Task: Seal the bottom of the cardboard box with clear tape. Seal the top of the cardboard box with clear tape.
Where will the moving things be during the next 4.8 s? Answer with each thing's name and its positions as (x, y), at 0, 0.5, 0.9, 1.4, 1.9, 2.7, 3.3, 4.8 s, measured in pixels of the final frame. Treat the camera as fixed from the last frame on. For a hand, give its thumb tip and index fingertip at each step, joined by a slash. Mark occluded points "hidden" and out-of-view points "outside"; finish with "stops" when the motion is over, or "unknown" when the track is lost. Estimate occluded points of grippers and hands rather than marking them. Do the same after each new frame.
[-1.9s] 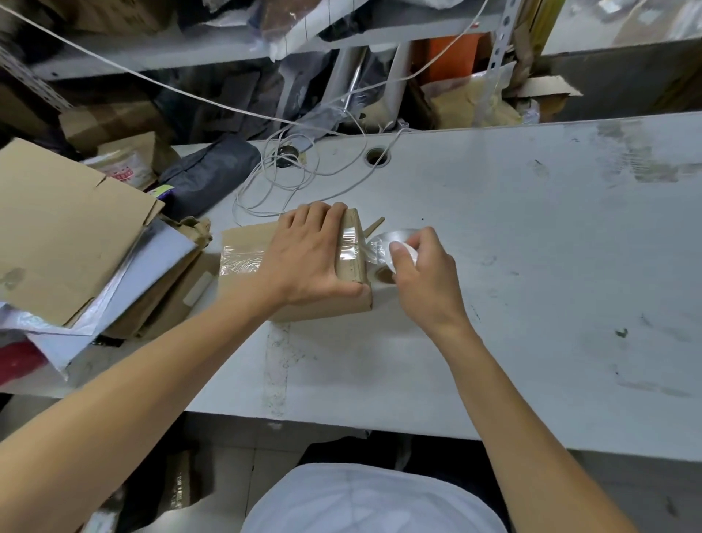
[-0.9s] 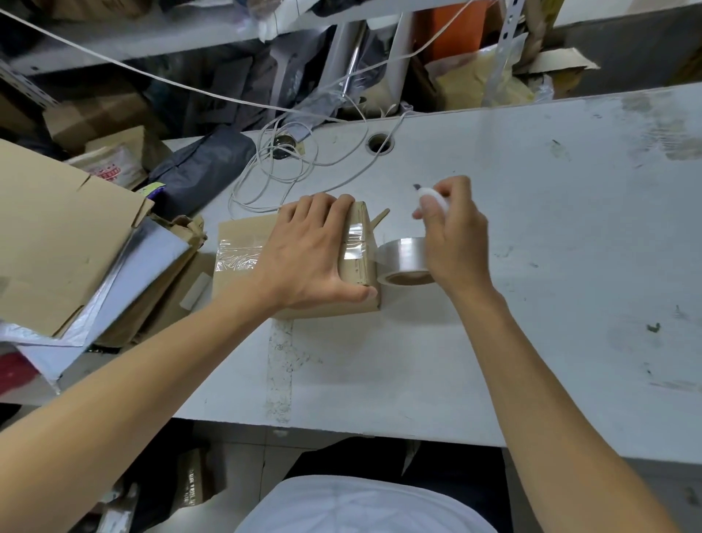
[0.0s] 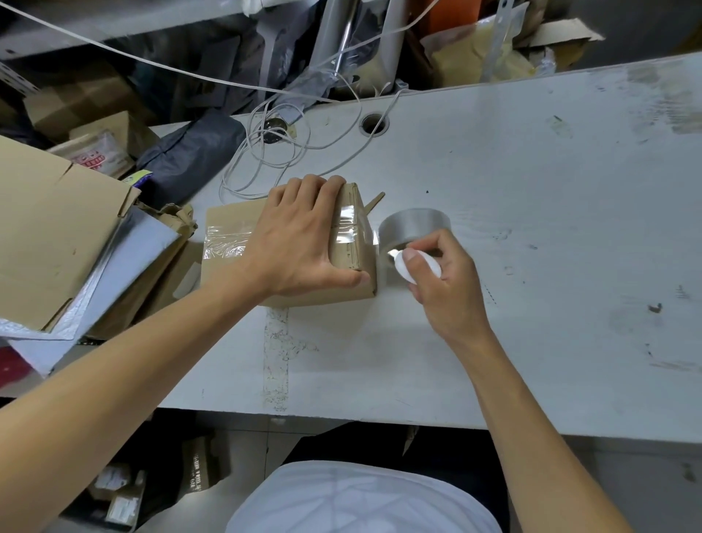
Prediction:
small brown cardboard box: (288, 248) (289, 250) (288, 249) (287, 251) (295, 253) (295, 257) (302, 266) (386, 245)
roll of clear tape: (415, 234) (415, 234) (465, 218) (467, 161) (456, 169) (456, 169) (456, 169) (463, 58)
small white oval cutter: (417, 265) (498, 223) (485, 224) stops
left hand: (369, 273)/(335, 188) (371, 274)/(337, 187) (369, 274)/(335, 187) (369, 273)/(335, 187) (381, 272)/(344, 192) (382, 275)/(346, 191) (296, 261)/(274, 238) (416, 81)/(385, 40)
right hand: (407, 251)/(408, 256) (507, 219)/(506, 210) (454, 240)/(467, 207) (469, 209)/(460, 177) (391, 241)/(399, 203) (337, 316)/(371, 219) (350, 240)/(361, 202) (496, 91)/(482, 59)

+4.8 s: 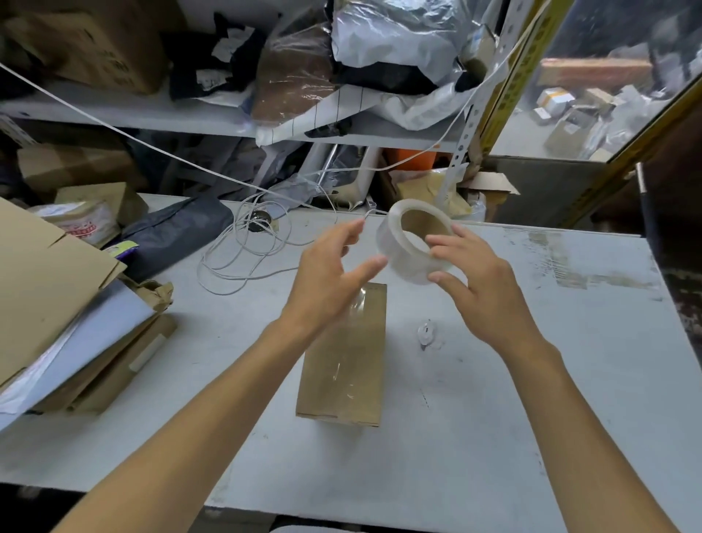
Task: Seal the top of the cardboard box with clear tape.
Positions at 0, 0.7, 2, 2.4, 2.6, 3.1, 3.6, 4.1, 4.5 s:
roll of clear tape: (416, 241) (400, 258) (415, 283) (418, 297) (416, 296) (412, 297) stops
left hand: (383, 258)/(365, 222) (361, 248)/(367, 246) (325, 259)/(321, 257) (310, 265)/(305, 261) (305, 268)/(300, 265) (306, 277)/(302, 273) (312, 282)/(305, 281) (324, 290)/(325, 279) (323, 291)/(329, 283)
right hand: (434, 270)/(427, 247) (422, 279)/(412, 262) (385, 295)/(404, 267) (387, 295)/(407, 284) (390, 272)/(403, 283) (380, 277)/(401, 285) (380, 279)/(398, 287) (380, 280)/(395, 288) (387, 296)/(392, 276)

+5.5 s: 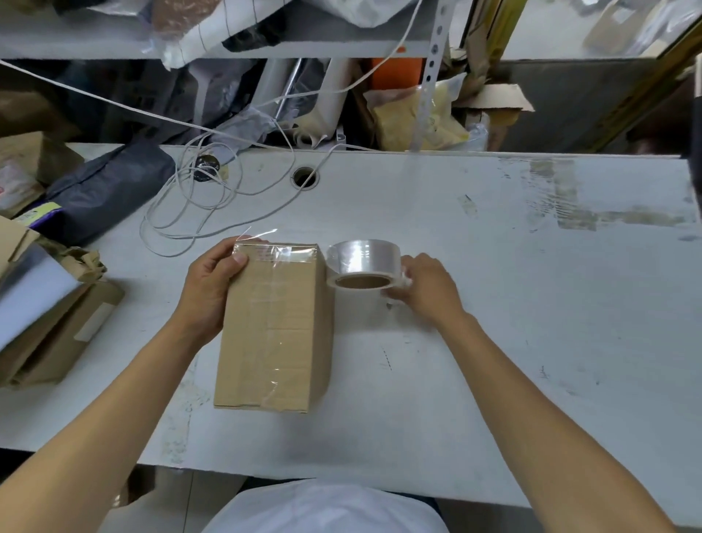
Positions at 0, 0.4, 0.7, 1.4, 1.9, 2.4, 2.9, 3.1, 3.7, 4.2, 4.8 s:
small brown cardboard box: (274, 326) (274, 327) (275, 326) (275, 327) (273, 329) (276, 328) (275, 330) (277, 349) (289, 413) (289, 425) (291, 427)
small white oval cutter: (403, 281) (449, 232) (377, 246) (360, 241) (352, 259) (389, 264) (386, 305) stops
left hand: (244, 256)/(260, 241) (244, 256)/(261, 243) (244, 257)/(260, 244) (244, 257)/(258, 244) (248, 256)/(261, 245) (245, 258)/(259, 245) (246, 259)/(261, 246) (249, 272)/(265, 260) (248, 337)/(266, 318) (258, 341)/(256, 333) (267, 325)/(250, 327)
right hand: (384, 289)/(397, 270) (440, 233)/(444, 233) (367, 243)/(374, 259) (347, 231)/(351, 238) (338, 249)/(338, 259) (388, 261)/(376, 261) (381, 273)/(381, 269) (339, 264)/(335, 270) (324, 331)/(320, 319) (323, 341)/(310, 332) (301, 324)/(308, 339)

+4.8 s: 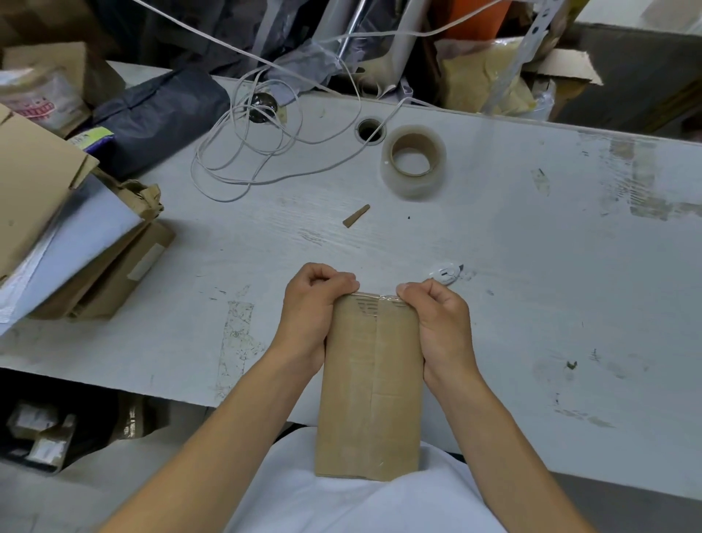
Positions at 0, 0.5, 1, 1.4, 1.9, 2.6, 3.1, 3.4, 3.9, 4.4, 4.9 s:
small brown cardboard box: (372, 385) (372, 389) (374, 385) (377, 380) (374, 368) (369, 370) (377, 350) (373, 301) (360, 323) stops
roll of clear tape: (414, 162) (414, 162) (414, 162) (414, 162) (414, 162) (414, 162) (414, 162) (414, 162) (414, 162) (411, 161) (375, 140)
left hand: (357, 284)/(343, 284) (375, 307)/(364, 284) (372, 303)/(371, 296) (360, 296)/(376, 292) (366, 289)/(370, 282) (361, 314)/(347, 263) (355, 317)/(368, 253) (358, 330)/(302, 320) (357, 347)/(319, 249) (333, 142)/(346, 166) (370, 179)/(358, 90)
right hand: (395, 286)/(410, 302) (381, 311)/(382, 297) (392, 288)/(379, 291) (387, 303)/(383, 296) (380, 287)/(375, 288) (368, 314)/(391, 265) (350, 357)/(359, 275) (364, 287)/(439, 233) (359, 266)/(403, 218) (437, 185)/(415, 163) (389, 183)/(384, 156)

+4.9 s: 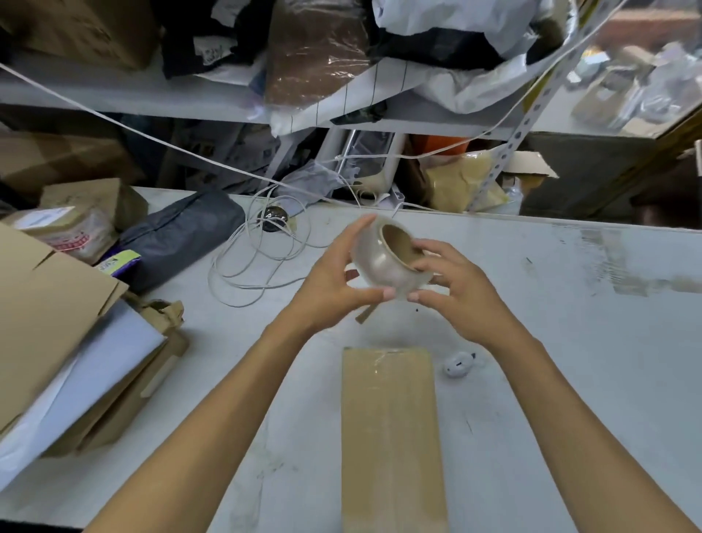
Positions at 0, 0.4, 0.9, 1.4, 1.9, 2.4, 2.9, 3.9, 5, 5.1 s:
roll of clear tape: (391, 257) (382, 296) (382, 348) (378, 414) (398, 429) (389, 432) (403, 425) (403, 403) (388, 405) (389, 406)
left hand: (393, 295)/(375, 221) (357, 295)/(346, 242) (352, 375)/(318, 300) (356, 408)/(348, 327) (379, 425)/(352, 337) (378, 448)/(353, 385) (375, 442)/(367, 364) (366, 409)/(347, 344) (337, 410)/(339, 400) (338, 412)/(340, 402)
right hand: (407, 294)/(402, 272) (397, 350)/(414, 303) (378, 408)/(400, 375) (381, 462)/(377, 409) (375, 512)/(377, 402) (380, 493)/(385, 405) (381, 486)/(390, 394) (374, 463)/(405, 402) (356, 450)/(378, 426) (358, 449)/(379, 428)

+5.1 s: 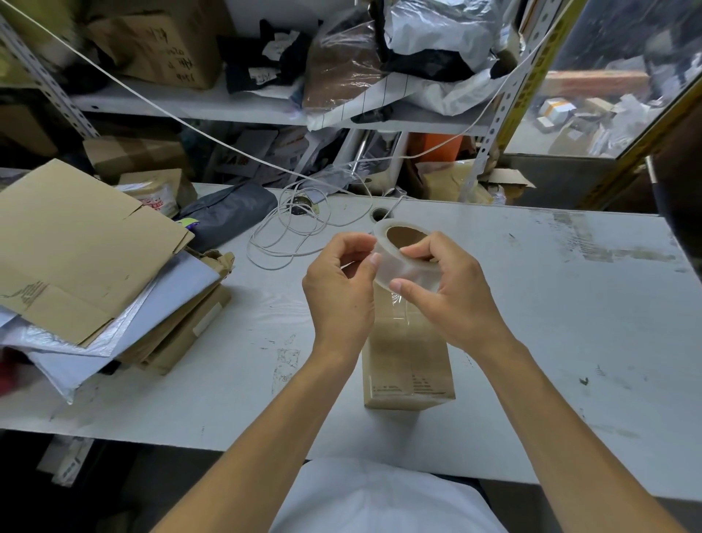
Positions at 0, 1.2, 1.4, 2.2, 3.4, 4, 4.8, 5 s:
left hand: (374, 256)/(376, 242) (385, 256)/(377, 222) (382, 254)/(372, 226) (372, 245)/(371, 230) (373, 244)/(368, 225) (365, 241)/(371, 239) (363, 242)/(367, 248) (369, 240)/(374, 249)
right hand: (387, 281)/(402, 258) (388, 275)/(406, 252) (387, 276)/(405, 254) (390, 279)/(406, 258) (383, 278)/(400, 261) (387, 282)/(402, 260) (389, 284)/(402, 260) (401, 267)/(407, 244)

